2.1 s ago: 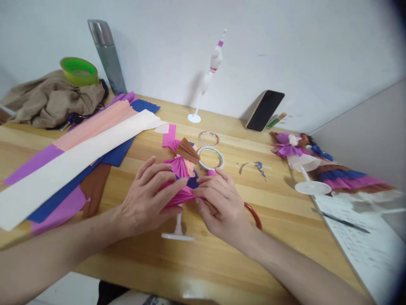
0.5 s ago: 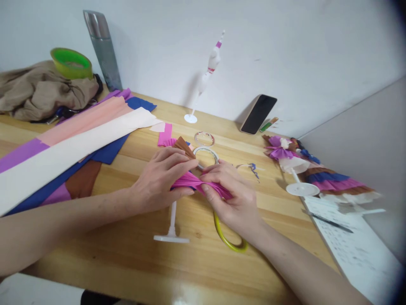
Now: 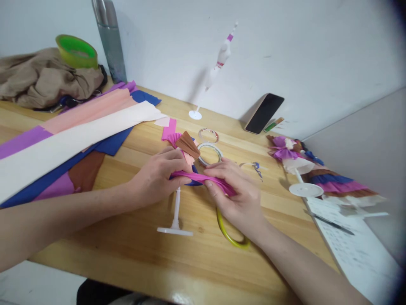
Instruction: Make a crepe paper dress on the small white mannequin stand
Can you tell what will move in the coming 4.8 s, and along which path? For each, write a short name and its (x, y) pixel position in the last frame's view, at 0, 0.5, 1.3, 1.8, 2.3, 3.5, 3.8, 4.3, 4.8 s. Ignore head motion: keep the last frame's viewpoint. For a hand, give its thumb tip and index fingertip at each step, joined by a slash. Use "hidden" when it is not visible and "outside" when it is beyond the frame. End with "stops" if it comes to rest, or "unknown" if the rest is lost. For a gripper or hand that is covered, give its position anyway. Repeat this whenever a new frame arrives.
pleated pink crepe paper piece: (200, 178) (202, 175) (203, 165) (203, 169) (203, 170) (201, 174) (200, 177) (200, 180) (202, 181)
left hand: (192, 175)/(193, 177) (187, 165)/(191, 168) (184, 160)/(186, 156) (201, 186)/(196, 158) (194, 177)/(196, 160) (188, 169)/(185, 171) (187, 169)/(188, 171) (187, 170)/(188, 172) (189, 173)/(189, 173)
right hand: (206, 180)/(201, 178) (212, 172)/(211, 174) (222, 164)/(222, 170) (219, 169)/(217, 174) (216, 172)/(215, 175) (213, 172)/(213, 176) (205, 179)/(204, 167) (209, 177)/(201, 176) (208, 176)/(206, 175)

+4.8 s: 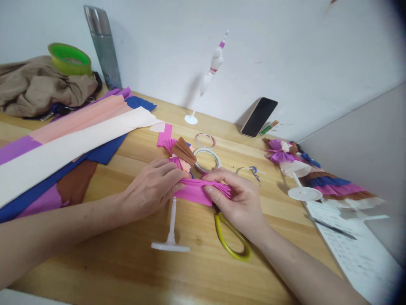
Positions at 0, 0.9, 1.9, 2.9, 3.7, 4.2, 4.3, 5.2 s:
pleated pink crepe paper piece: (197, 191) (200, 181) (204, 174) (202, 175) (200, 179) (202, 175) (202, 174) (200, 172)
left hand: (184, 183)/(185, 181) (184, 175)/(182, 179) (187, 178)/(182, 142) (182, 166)/(177, 154) (189, 179)/(179, 170) (185, 174)/(182, 172) stops
right hand: (204, 185)/(201, 184) (214, 175)/(214, 177) (219, 171)/(220, 169) (213, 174)/(214, 172) (211, 175)/(212, 173) (216, 175)/(217, 173) (217, 175)/(218, 173) (216, 180)/(222, 183)

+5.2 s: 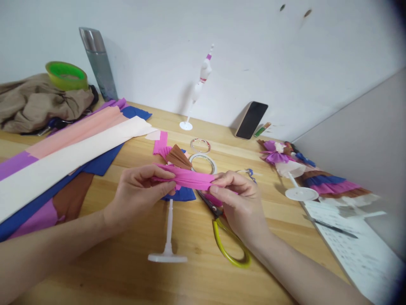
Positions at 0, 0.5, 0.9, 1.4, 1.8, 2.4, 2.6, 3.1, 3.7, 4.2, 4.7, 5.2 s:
left hand: (177, 183)/(175, 181) (177, 184)/(172, 181) (177, 182)/(175, 177) (174, 179)/(175, 170) (171, 177)/(171, 177) (174, 182)/(173, 181) (176, 182)/(173, 182) (174, 181)/(176, 171) (171, 179)/(173, 176) (171, 180)/(171, 181) (173, 182)/(172, 184) (171, 181)/(174, 183)
right hand: (209, 187)/(215, 190) (208, 187)/(214, 190) (207, 186)/(210, 182) (207, 184)/(205, 175) (205, 183)/(200, 180) (205, 186)/(205, 185) (206, 187)/(206, 187) (204, 187)/(205, 183) (204, 186)/(199, 177) (204, 184)/(204, 182) (206, 188)/(207, 190) (206, 187)/(203, 184)

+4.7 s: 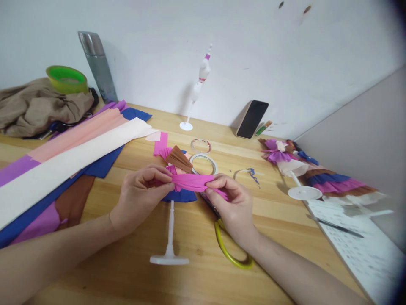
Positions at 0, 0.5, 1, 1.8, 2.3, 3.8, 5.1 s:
pleated pink crepe paper piece: (192, 182) (192, 183) (191, 182) (192, 182) (191, 181) (194, 191) (186, 193)
left hand: (173, 184)/(172, 185) (172, 183)/(175, 185) (170, 180)/(183, 174) (170, 180)/(172, 188) (171, 180)/(185, 176) (183, 202)/(190, 194) (183, 184)/(181, 174)
right hand: (207, 189)/(207, 191) (206, 188)/(204, 185) (205, 188)/(196, 177) (205, 187)/(196, 179) (205, 186)/(195, 179) (208, 193)/(202, 193) (207, 193)/(201, 195)

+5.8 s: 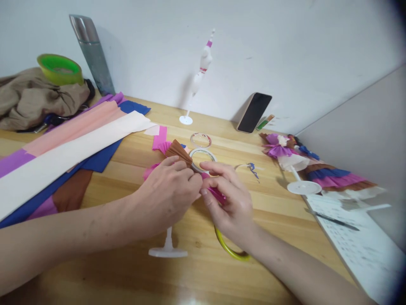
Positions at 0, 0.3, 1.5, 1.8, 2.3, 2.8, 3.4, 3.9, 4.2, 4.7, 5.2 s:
pleated pink crepe paper piece: (207, 185) (205, 184) (198, 176) (201, 186) (201, 180) (200, 180) (198, 179) (198, 177) (199, 174) (201, 169) (198, 174)
left hand: (199, 187)/(190, 194) (193, 182)/(192, 188) (188, 173)/(190, 171) (207, 210)/(202, 165) (193, 182)/(195, 179) (184, 179)/(192, 180) (185, 177)/(186, 180) (196, 185)/(175, 181) (187, 174)/(179, 177) (178, 163)/(176, 171) (207, 192)/(188, 161)
right hand: (205, 188)/(201, 193) (208, 184)/(203, 187) (216, 179)/(211, 182) (214, 180)/(210, 183) (210, 182)/(206, 186) (211, 180)/(206, 184) (210, 179)/(203, 183) (213, 177)/(205, 180) (215, 175)/(208, 178) (219, 172)/(213, 176) (216, 174)/(210, 178)

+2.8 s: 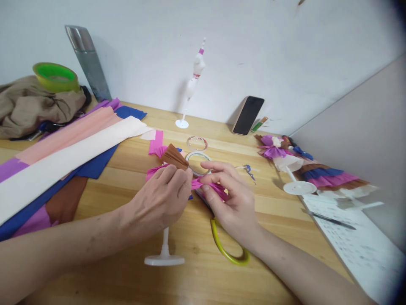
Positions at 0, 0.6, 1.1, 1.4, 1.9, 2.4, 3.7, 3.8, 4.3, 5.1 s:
pleated pink crepe paper piece: (195, 184) (193, 183) (193, 181) (194, 178) (196, 173) (193, 178) (194, 186) (195, 186) (193, 189) (183, 181)
left hand: (180, 184)/(187, 184) (180, 181)/(182, 185) (191, 189)/(171, 185) (183, 178)/(175, 182) (173, 168)/(172, 175) (201, 196)/(183, 165) (170, 190)/(174, 198) (169, 191)/(175, 200) (173, 187)/(176, 200) (190, 179)/(181, 195)
right hand: (206, 184)/(201, 188) (205, 183)/(199, 186) (208, 180)/(200, 184) (210, 178)/(204, 182) (214, 175)/(208, 180) (211, 177)/(205, 181) (204, 189)/(198, 174) (200, 192)/(195, 170) (196, 188)/(191, 194) (211, 175)/(206, 167)

